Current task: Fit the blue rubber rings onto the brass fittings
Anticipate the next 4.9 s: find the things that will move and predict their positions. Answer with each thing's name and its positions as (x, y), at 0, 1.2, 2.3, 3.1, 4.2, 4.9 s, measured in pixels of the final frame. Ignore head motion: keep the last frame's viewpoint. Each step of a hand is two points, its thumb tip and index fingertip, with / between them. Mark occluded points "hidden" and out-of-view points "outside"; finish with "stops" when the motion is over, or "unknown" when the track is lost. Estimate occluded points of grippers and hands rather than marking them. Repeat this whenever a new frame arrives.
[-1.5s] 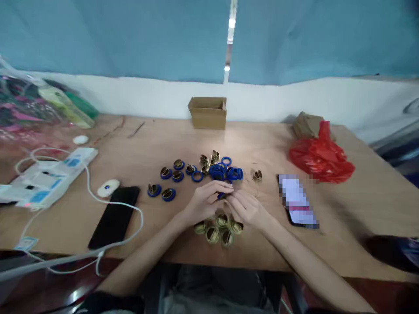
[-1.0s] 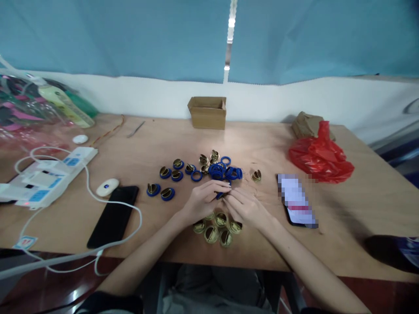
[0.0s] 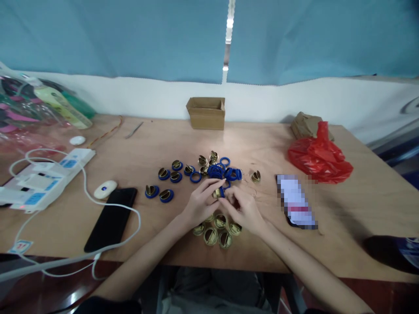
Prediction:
brass fitting with blue ring: (219, 192) (186, 194) stops
brass fitting: hidden (225, 197) (225, 195) (224, 195) (225, 187) (224, 189)
blue rubber ring: (195, 177) (195, 178) (225, 194) (224, 195) (225, 188) (224, 190)
left hand: (218, 194)/(226, 180) (197, 185)/(193, 180) (222, 202)/(225, 198) (225, 201)/(227, 188) (222, 188)/(226, 186) (220, 188)/(223, 183)
right hand: (221, 200)/(225, 201) (230, 187)/(231, 192) (231, 202)/(228, 195) (228, 197)/(227, 196) (231, 189)/(226, 190) (229, 193)/(228, 193)

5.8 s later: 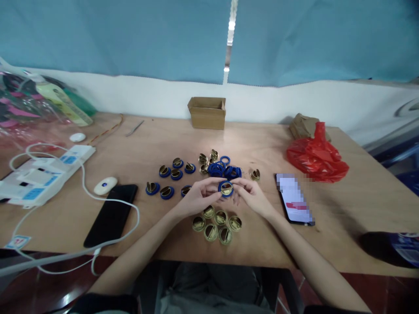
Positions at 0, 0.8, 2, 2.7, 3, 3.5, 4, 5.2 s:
brass fitting: (227, 188) (225, 190) (210, 178) (216, 184) (216, 184) (216, 184) (220, 186) (222, 192)
blue rubber ring: (226, 189) (225, 190) (210, 179) (216, 184) (216, 185) (216, 185) (218, 186) (223, 192)
left hand: (225, 195)/(228, 180) (221, 187)/(227, 183) (218, 185)/(207, 175) (224, 192)/(214, 181) (224, 192)/(214, 181) (224, 192)/(215, 181) (225, 196)/(221, 179) (227, 202)/(227, 183)
right hand: (230, 186)/(228, 188) (230, 186)/(230, 192) (254, 177)/(254, 179) (246, 185)/(241, 179) (246, 185)/(247, 185) (247, 185)/(246, 185) (235, 186)/(233, 185) (229, 189)/(230, 195)

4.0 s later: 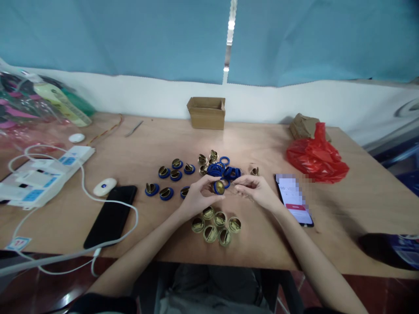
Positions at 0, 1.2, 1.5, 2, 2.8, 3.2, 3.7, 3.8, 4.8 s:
brass fitting: (219, 187) (222, 194) (222, 194) (223, 195) (221, 196) (222, 195) stops
blue rubber ring: (218, 188) (222, 194) (223, 194) (223, 195) (222, 196) (221, 195) (221, 192) (220, 191) (223, 194)
left hand: (225, 197)/(221, 180) (227, 203)/(227, 184) (227, 203)/(227, 184) (228, 204)/(228, 186) (225, 203)/(227, 187) (224, 200)/(227, 187) (221, 192)/(229, 186) stops
right hand: (234, 188)/(233, 186) (229, 190)/(230, 196) (227, 192)/(230, 194) (227, 193)/(231, 195) (224, 198)/(232, 201) (226, 190)/(227, 197) (225, 192)/(227, 193) (226, 192)/(228, 194) (228, 191)/(231, 196)

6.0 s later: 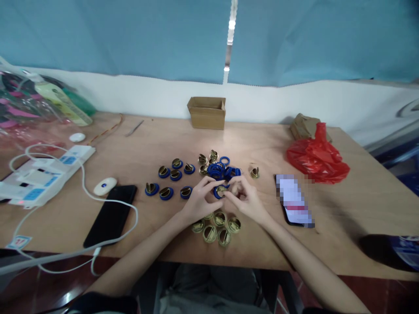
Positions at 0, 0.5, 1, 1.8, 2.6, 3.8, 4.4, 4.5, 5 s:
brass fitting: (221, 191) (221, 186) (220, 185) (222, 185) (223, 185) (217, 186) (204, 179) (203, 176) (195, 178)
blue rubber ring: (219, 192) (220, 185) (220, 184) (222, 184) (223, 185) (217, 184) (206, 179) (204, 176) (198, 179)
left hand: (219, 197)/(225, 182) (217, 192)/(223, 177) (215, 190)/(222, 175) (214, 187)/(221, 182) (218, 188)/(222, 187) (219, 182)/(218, 182) (214, 184)/(208, 167) (210, 179)/(206, 167) (201, 181)/(202, 174)
right hand: (225, 192)/(228, 188) (224, 193)/(226, 191) (223, 194)/(226, 193) (222, 196)/(226, 179) (227, 189)/(225, 181) (240, 177)/(238, 180) (239, 178)/(237, 183) (239, 178)/(237, 183) (235, 182)/(232, 185)

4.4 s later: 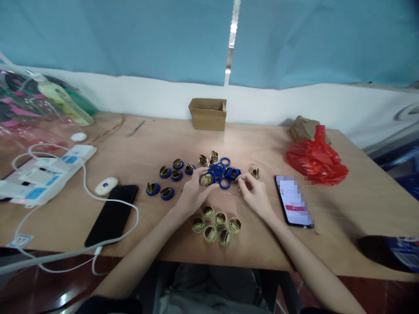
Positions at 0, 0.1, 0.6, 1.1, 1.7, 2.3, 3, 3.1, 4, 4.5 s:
brass fitting: (206, 180) (204, 176) (196, 179) hidden hidden (194, 181) stops
blue rubber ring: (207, 180) (206, 176) (199, 179) hidden hidden (194, 183) stops
brass fitting: (204, 170) (204, 170) (204, 170) (204, 170) (204, 166) (228, 183) stops
left hand: (215, 184)/(209, 168) (211, 180)/(207, 168) (202, 182)/(202, 175) (204, 178)/(203, 167) (208, 169)/(205, 165) (228, 188)/(226, 178) (225, 184)/(228, 171) (225, 183)/(228, 172) (227, 184)/(229, 174) (225, 183)/(226, 172)
right hand: (239, 179)/(237, 184) (239, 179)/(238, 183) (236, 183)/(233, 186) (226, 191)/(227, 192) (235, 182)/(233, 185) (229, 189)/(228, 175) (229, 188)/(228, 171) (229, 188)/(228, 172) (235, 184)/(233, 175) (233, 182)/(232, 179)

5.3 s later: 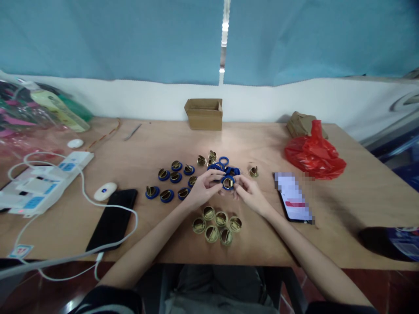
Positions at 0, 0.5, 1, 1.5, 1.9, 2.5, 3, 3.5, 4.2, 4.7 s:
blue rubber ring: (228, 184) (228, 183) (229, 186) (225, 183) (224, 182) (226, 179) (226, 180) (224, 180) (219, 179) (217, 178)
left hand: (226, 185)/(225, 175) (226, 186)/(225, 176) (227, 187)/(227, 178) (223, 179)/(222, 175) (223, 179)/(221, 176) (226, 186)/(225, 175) (226, 184)/(226, 173) (228, 187)/(227, 173) (223, 177)/(218, 180) (221, 174)/(220, 172)
right hand: (232, 184)/(231, 185) (233, 185)/(232, 186) (232, 182)/(232, 186) (229, 185)/(229, 187) (228, 185)/(228, 189) (230, 181)/(228, 183) (230, 181)/(229, 184) (227, 188)/(224, 184) (252, 167)/(252, 166) (249, 194)/(253, 189)

